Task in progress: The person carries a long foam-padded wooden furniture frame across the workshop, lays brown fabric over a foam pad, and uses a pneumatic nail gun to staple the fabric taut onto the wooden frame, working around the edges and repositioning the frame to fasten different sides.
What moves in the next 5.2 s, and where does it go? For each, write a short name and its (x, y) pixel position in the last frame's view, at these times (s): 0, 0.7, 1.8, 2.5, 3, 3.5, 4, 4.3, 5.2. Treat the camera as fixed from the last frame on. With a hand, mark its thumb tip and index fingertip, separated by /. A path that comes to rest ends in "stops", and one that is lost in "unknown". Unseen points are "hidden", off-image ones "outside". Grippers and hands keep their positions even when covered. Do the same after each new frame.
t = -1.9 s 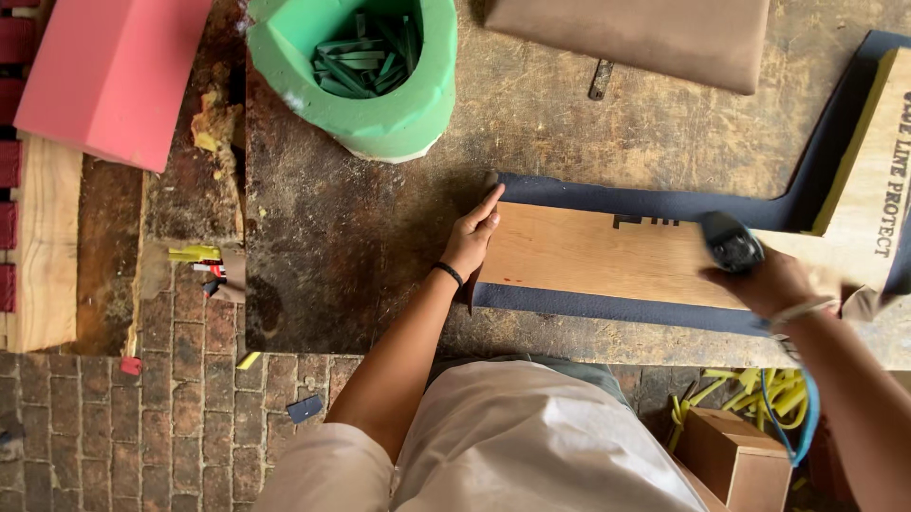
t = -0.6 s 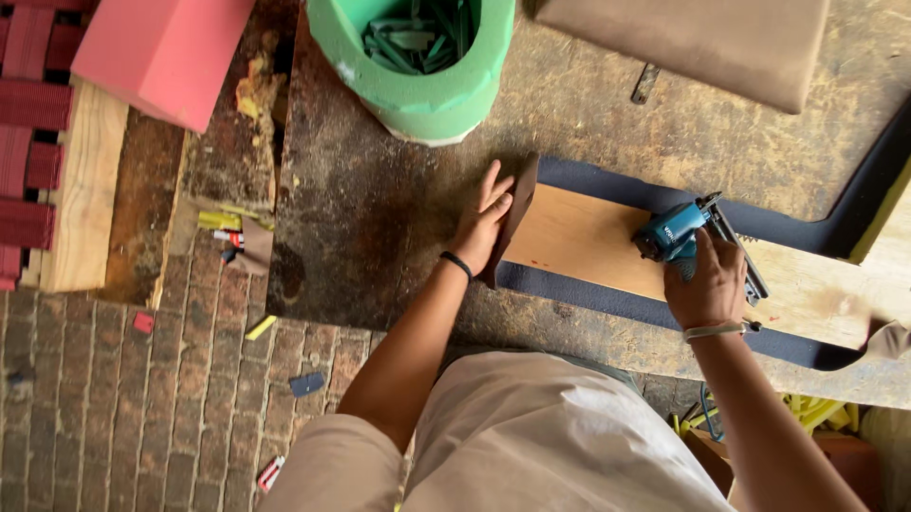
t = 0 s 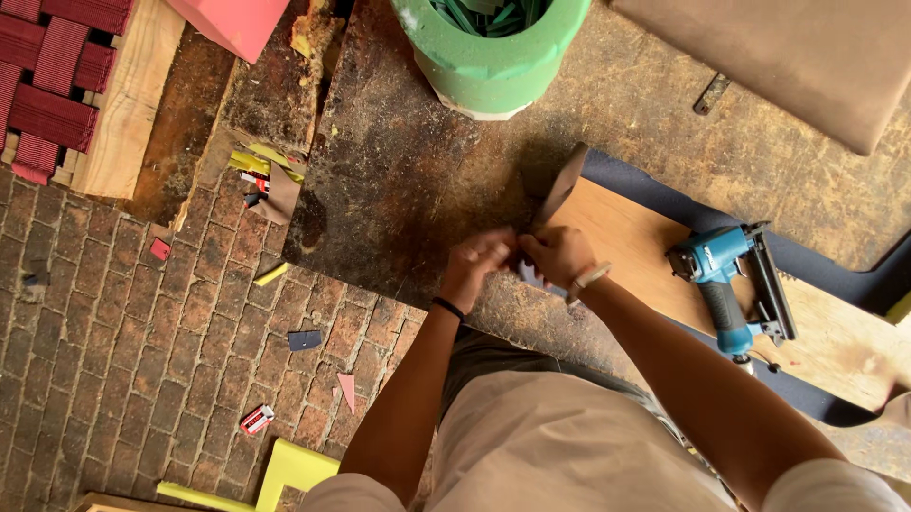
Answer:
blue pneumatic staple gun: (733, 282) (733, 282) (625, 208) (611, 240) (774, 367) outside outside stops
L-shaped padded wooden frame: (790, 320) (790, 320) (785, 327) (813, 322) (706, 347) (630, 341) (653, 350) (626, 353) (654, 369)
brown fabric with dark blue backing: (804, 262) (827, 268) (836, 274) (839, 278) (719, 283) (685, 306) (684, 307) (654, 314) (660, 324)
left hand: (501, 241)/(510, 231) (549, 238)/(562, 220) (611, 241)/(602, 207) (617, 261)/(612, 216) (486, 254)/(476, 219) (690, 264)/(697, 234) (820, 327)/(839, 252) (780, 352)/(807, 287) (848, 330)/(864, 285)
right hand: (518, 237)/(529, 265) (540, 248)/(543, 267) (628, 234)/(655, 233) (610, 265)/(647, 271) (730, 355)/(745, 379) (907, 402)/outside outside (860, 289)/(873, 276) (862, 284)/(854, 287)

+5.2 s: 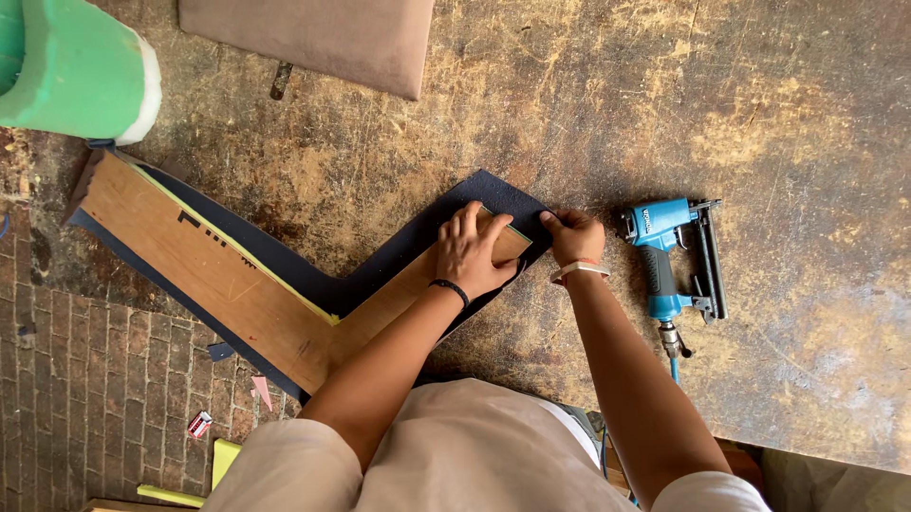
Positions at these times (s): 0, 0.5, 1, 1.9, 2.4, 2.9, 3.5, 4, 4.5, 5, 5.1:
blue pneumatic staple gun: (672, 253) (672, 253) (672, 253) (686, 246) (554, 269) (648, 246) (646, 263) (646, 263) (646, 263) (657, 249) (655, 240)
L-shaped padded wooden frame: (278, 320) (277, 321) (275, 318) (277, 318) (277, 314) (271, 311) (264, 303) (268, 315) (265, 316) (271, 319) (273, 321)
brown fabric with dark blue backing: (313, 282) (314, 284) (316, 282) (317, 283) (319, 280) (312, 278) (291, 267) (312, 290) stops
left hand: (512, 260)/(509, 216) (521, 254)/(509, 218) (504, 240)/(508, 216) (515, 230)/(500, 195) (513, 226)/(499, 194) (501, 202)/(501, 181) (505, 195)/(497, 193) (513, 194)/(508, 198) (495, 229)/(494, 234) (470, 249)/(483, 246) (469, 251)/(481, 246)
right hand: (543, 215)/(548, 219) (552, 236)/(550, 241) (519, 242)/(529, 241) (645, 269)/(699, 239) (550, 286)/(574, 288) (620, 264)/(662, 236) (505, 247)/(523, 240) (510, 263)/(518, 251) (503, 251)/(515, 233) (629, 279)/(681, 245) (636, 275)/(683, 247)

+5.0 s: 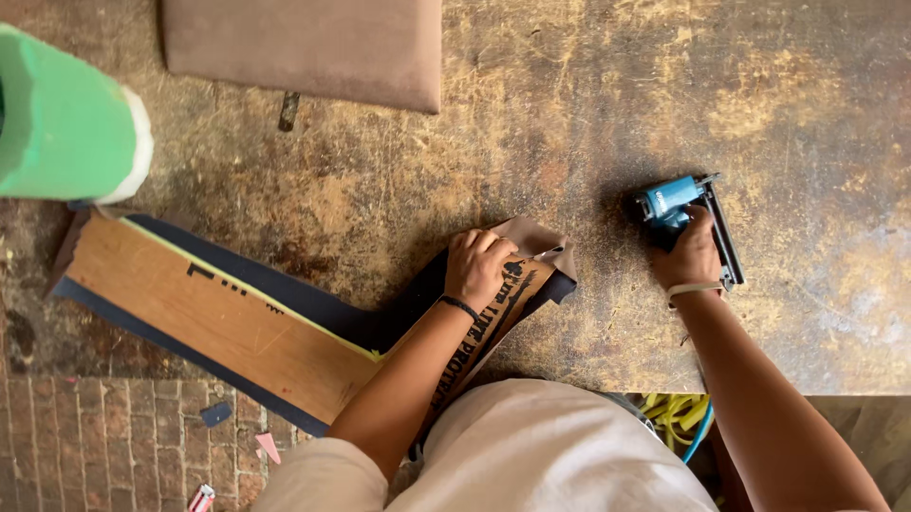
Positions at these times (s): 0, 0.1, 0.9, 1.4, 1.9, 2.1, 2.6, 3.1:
blue pneumatic staple gun: (686, 219) (683, 210) (664, 228) (687, 257) (693, 244) (688, 244) (600, 261) (583, 257)
left hand: (494, 252)/(509, 246) (494, 254)/(506, 247) (528, 270)/(523, 236) (537, 233)/(543, 236) (537, 259)/(543, 259) (532, 282)/(539, 259) stops
right hand: (655, 255)/(699, 214) (664, 249)/(701, 215) (651, 252)/(677, 215) (549, 249)/(550, 236) (648, 266)/(686, 237) (653, 266)/(705, 237) (591, 282)/(627, 284) (574, 277)/(605, 276)

